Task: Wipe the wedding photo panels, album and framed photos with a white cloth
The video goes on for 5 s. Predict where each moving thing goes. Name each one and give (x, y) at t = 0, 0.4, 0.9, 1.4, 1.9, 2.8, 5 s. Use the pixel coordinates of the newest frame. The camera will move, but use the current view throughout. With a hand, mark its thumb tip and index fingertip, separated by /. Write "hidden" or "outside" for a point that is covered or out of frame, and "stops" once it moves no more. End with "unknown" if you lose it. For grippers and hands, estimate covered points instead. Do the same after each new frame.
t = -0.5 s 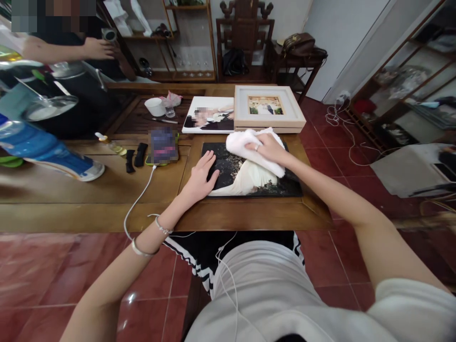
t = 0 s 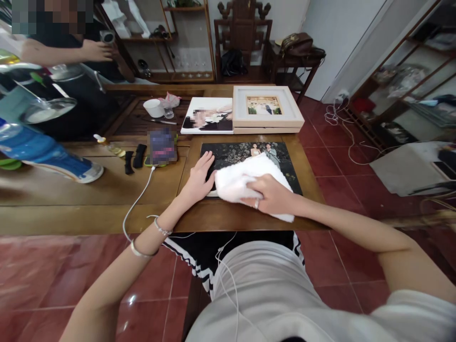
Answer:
white cloth: (251, 183) (256, 158) (239, 174) (255, 152) (236, 143) (286, 174) (304, 190)
dark wedding photo panel with white back and gold stand: (248, 170) (248, 170) (248, 170) (248, 170) (248, 170) (248, 170) (256, 164)
left hand: (217, 171)/(217, 157) (218, 170)/(217, 157) (204, 161)/(208, 144) (217, 169)/(219, 159) (217, 170)/(218, 159) (199, 157)/(194, 145) (209, 159)/(215, 160)
right hand: (242, 198)/(255, 202) (247, 158)/(254, 164) (224, 193)/(237, 193) (246, 147)/(253, 153) (228, 140)/(236, 144) (283, 175)/(290, 182) (313, 153)/(299, 157)

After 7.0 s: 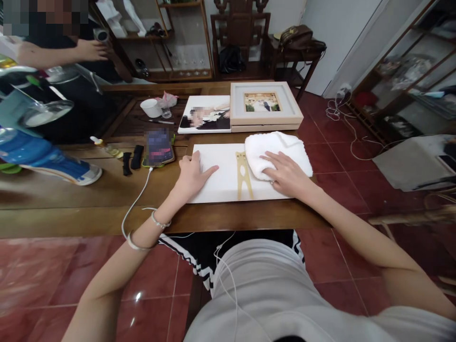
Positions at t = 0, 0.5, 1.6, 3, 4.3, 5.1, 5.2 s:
white cloth: (278, 155) (276, 149) (282, 162) (277, 154) (258, 168) (241, 165) (241, 183)
left hand: (216, 167)/(200, 153) (216, 173)/(215, 159) stops
right hand: (276, 175)/(263, 174) (270, 154)/(268, 154) (282, 181)/(271, 185) (261, 148)/(271, 156) (243, 186)/(241, 185) (226, 185)/(224, 184) (230, 205)/(226, 206)

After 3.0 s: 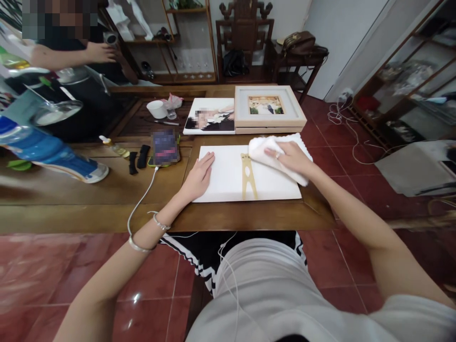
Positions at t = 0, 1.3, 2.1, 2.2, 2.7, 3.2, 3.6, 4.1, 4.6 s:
white cloth: (280, 156) (261, 169) (245, 166) (244, 184) (246, 153) (250, 170) (233, 164) (249, 155) (226, 144)
left hand: (211, 168)/(217, 157) (211, 168)/(218, 157) (211, 168)/(218, 158) (211, 168)/(218, 158) (210, 168)/(218, 158) (212, 167)/(218, 157) (206, 161)/(214, 148) (215, 167)/(221, 162) (215, 168)/(220, 162)
right hand: (265, 150)/(274, 158) (246, 187)/(244, 186) (230, 185)/(227, 185) (234, 206)/(229, 206) (224, 158)/(229, 159) (235, 182)/(237, 181) (220, 183)/(218, 182) (228, 152)/(236, 157) (207, 140)/(213, 142)

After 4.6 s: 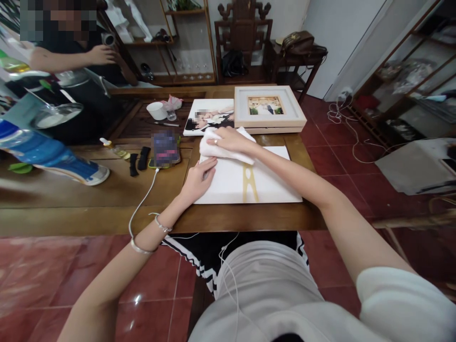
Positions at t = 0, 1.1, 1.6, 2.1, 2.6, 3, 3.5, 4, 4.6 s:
white cloth: (227, 144) (288, 151) (294, 177) (285, 160) (286, 164) (274, 156) (265, 166) (256, 168) (251, 153)
right hand: (208, 141)/(214, 142) (273, 149)/(282, 156) (276, 179)/(291, 185) (271, 159)/(278, 165) (273, 159)/(277, 166) (263, 150)/(262, 154) (254, 159)/(257, 167) (241, 178)/(251, 186) (235, 151)/(241, 159)

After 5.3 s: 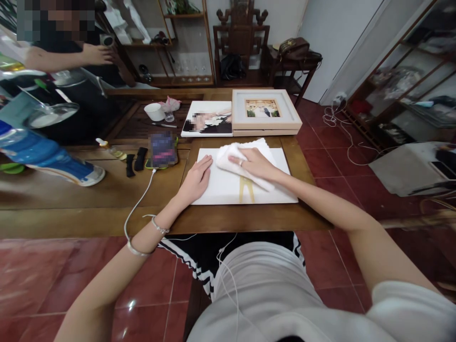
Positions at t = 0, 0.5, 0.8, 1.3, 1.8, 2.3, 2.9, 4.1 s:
white cloth: (244, 161) (235, 182) (249, 162) (222, 145) (281, 153) (284, 175) (282, 171) (271, 190)
right hand: (228, 157)/(236, 166) (218, 197)/(230, 200) (228, 161)/(240, 167) (202, 140)/(209, 145) (269, 147)/(275, 155) (272, 178)/(285, 184) (269, 167)/(278, 174) (256, 190)/(272, 197)

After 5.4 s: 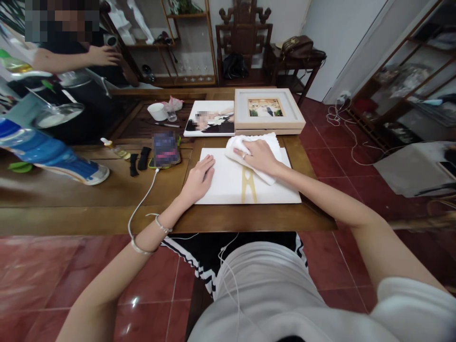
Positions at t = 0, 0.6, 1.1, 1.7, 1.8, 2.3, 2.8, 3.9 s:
white cloth: (253, 155) (254, 185) (237, 163) (253, 160) (246, 153) (222, 145) (288, 151) (289, 182)
left hand: (215, 169)/(218, 162) (214, 169)/(218, 160) (208, 162)/(215, 155) (216, 171)/(219, 161) stops
right hand: (234, 151)/(242, 158) (236, 194)/(242, 196) (217, 171)/(222, 173) (232, 159)/(244, 164) (227, 147)/(236, 154) (204, 140)/(212, 143) (278, 144)/(286, 152) (270, 188)/(290, 189)

